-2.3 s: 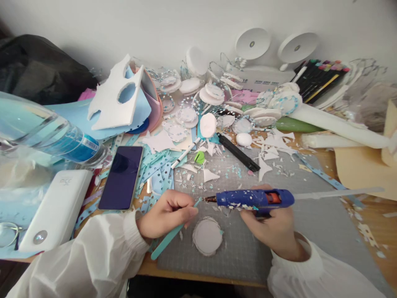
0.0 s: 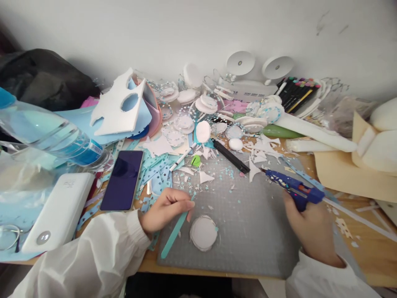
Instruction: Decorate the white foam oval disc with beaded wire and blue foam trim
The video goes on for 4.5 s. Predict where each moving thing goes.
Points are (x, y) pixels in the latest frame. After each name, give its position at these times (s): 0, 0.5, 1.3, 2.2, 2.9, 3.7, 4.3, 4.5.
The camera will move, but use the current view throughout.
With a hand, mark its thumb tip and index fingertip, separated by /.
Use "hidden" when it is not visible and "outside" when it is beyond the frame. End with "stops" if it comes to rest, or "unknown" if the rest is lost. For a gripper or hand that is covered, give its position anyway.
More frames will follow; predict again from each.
teal tweezers: (177, 229) (180, 225) (194, 227) (261, 181) (257, 183) (253, 203) (252, 215) (253, 200)
white foam disc with wire loops: (203, 233) (203, 233) (203, 233) (207, 243) (207, 217) stops
left hand: (195, 202)/(187, 223) (192, 197)/(193, 215) (192, 190)/(175, 209) (205, 228)/(206, 219) (204, 208)/(206, 205) (202, 213)/(201, 206) stops

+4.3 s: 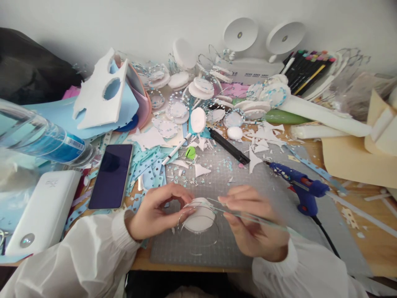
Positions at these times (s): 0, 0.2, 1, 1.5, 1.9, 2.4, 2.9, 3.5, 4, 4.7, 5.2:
teal tweezers: (249, 216) (251, 198) (251, 196) (237, 193) (227, 186) (265, 171) (241, 175) (238, 176) (246, 175) (224, 192) (227, 193)
white foam disc with wire loops: (198, 215) (199, 215) (199, 217) (199, 219) (200, 222) (197, 227) (191, 210) (196, 227) stops
left hand: (192, 212)/(192, 207) (192, 210)/(192, 206) (192, 212)/(192, 208) (192, 214)/(193, 211) (192, 215)/(193, 211) (192, 215)/(206, 218) (188, 195)/(187, 195) (192, 211)/(206, 215) (184, 190)/(196, 195) (191, 196)/(191, 199) (190, 198)/(192, 200)
right hand: (227, 213)/(228, 206) (228, 200)/(227, 198) (227, 200)/(227, 196) (222, 198)/(221, 196) (223, 188)/(221, 188) (242, 167)/(249, 167) (228, 170)/(228, 175) (227, 172)/(228, 175) (227, 172)/(230, 177) (214, 193)/(222, 194) (218, 195)/(225, 193)

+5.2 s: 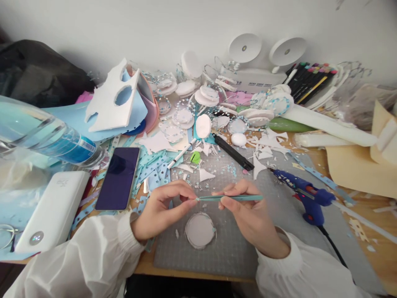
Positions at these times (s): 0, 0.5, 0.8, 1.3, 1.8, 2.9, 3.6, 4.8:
blue hot glue gun: (308, 191) (308, 191) (308, 191) (308, 191) (303, 189) (240, 187) (248, 188) (248, 192)
teal tweezers: (232, 198) (232, 198) (243, 202) (190, 223) (179, 228) (176, 227) (172, 231) (172, 232)
translucent glue stick: (367, 223) (367, 223) (367, 223) (367, 223) (389, 237) (313, 180) (313, 179) (329, 186)
left hand: (196, 201)/(198, 204) (196, 204)/(197, 205) (197, 197)/(201, 199) (191, 194)/(185, 211) (192, 200)/(185, 217) (192, 202)/(182, 220) (190, 204)/(176, 221) (187, 208)/(173, 222)
right hand: (223, 199)/(231, 197) (220, 199)/(227, 200) (224, 198)/(228, 202) (212, 225)/(195, 217) (292, 196)/(300, 199) (221, 197)/(229, 197) (236, 197)/(241, 198) (235, 193)/(237, 191)

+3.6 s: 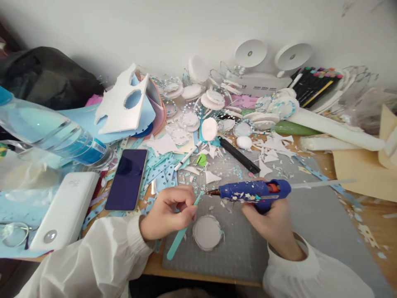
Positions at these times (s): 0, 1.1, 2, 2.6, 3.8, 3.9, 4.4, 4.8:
blue hot glue gun: (257, 191) (257, 194) (317, 194) stops
teal tweezers: (182, 232) (183, 233) (188, 229) (192, 232) (267, 186) (266, 186) (273, 186) (267, 189)
white foam disc with wire loops: (207, 233) (207, 233) (207, 233) (207, 233) (215, 250) (216, 247) (209, 229) (206, 212)
translucent glue stick: (324, 183) (342, 190) (396, 245) (386, 238) stops
left hand: (200, 205)/(186, 222) (197, 209)/(183, 223) (199, 200)/(195, 216) (200, 196)/(183, 212) (209, 247)/(210, 225) (211, 244)/(211, 225) (212, 228)/(207, 214) (206, 205)/(207, 201)
right hand: (244, 200)/(249, 201) (243, 195)/(245, 194) (305, 217)/(318, 218) (201, 223)/(190, 219) (251, 185)/(253, 185) (252, 186)/(253, 185) (255, 186)/(258, 185) (254, 189)/(255, 190)

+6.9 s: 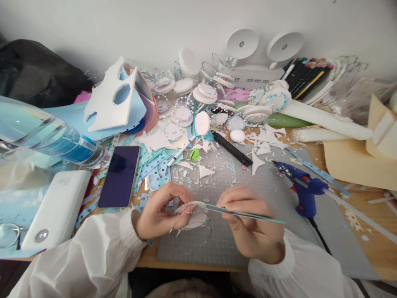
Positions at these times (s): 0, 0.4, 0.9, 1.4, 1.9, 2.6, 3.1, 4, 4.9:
blue hot glue gun: (303, 180) (303, 180) (303, 180) (309, 177) (198, 173) (188, 188) (190, 201) (192, 202) (312, 184)
teal tweezers: (246, 214) (239, 196) (285, 202) (317, 206) (221, 216) (307, 249) (309, 255) (265, 243) (333, 205)
white foam disc with wire loops: (194, 214) (194, 213) (195, 204) (193, 212) stops
translucent glue stick: (363, 217) (363, 217) (363, 217) outside (283, 205) (289, 225) (297, 234) (283, 239) (391, 217)
left hand: (193, 207)/(188, 205) (193, 204)/(191, 201) (191, 194)/(203, 191) (173, 188)/(192, 186) (192, 216)/(204, 200) (194, 218)/(198, 216) (198, 236)/(198, 232) (199, 234)/(201, 233) (187, 185)/(191, 179)
right hand: (225, 212)/(228, 211) (227, 197)/(226, 195) unknown

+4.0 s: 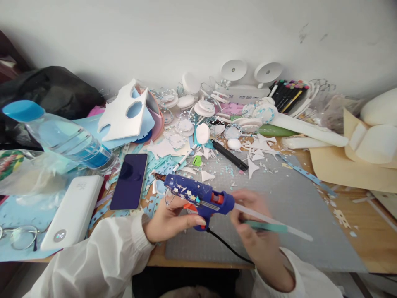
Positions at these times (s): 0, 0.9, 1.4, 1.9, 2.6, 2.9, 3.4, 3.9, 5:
blue hot glue gun: (200, 194) (299, 183) (291, 185) stops
teal tweezers: (259, 225) (319, 202) (314, 230) (305, 275) (217, 193) (216, 193) (222, 188) (225, 187) (217, 183)
translucent glue stick: (273, 222) (366, 209) (347, 211) stops
left hand: (206, 222)/(207, 224) (193, 185)/(197, 180) (199, 197)/(201, 184) (193, 188)/(197, 189) (170, 174)/(176, 175) (172, 174)/(178, 176) (185, 181)/(191, 181) (198, 189)/(199, 186) (184, 183)/(189, 180)
right hand: (235, 220)/(228, 200) (294, 193)/(304, 201) unknown

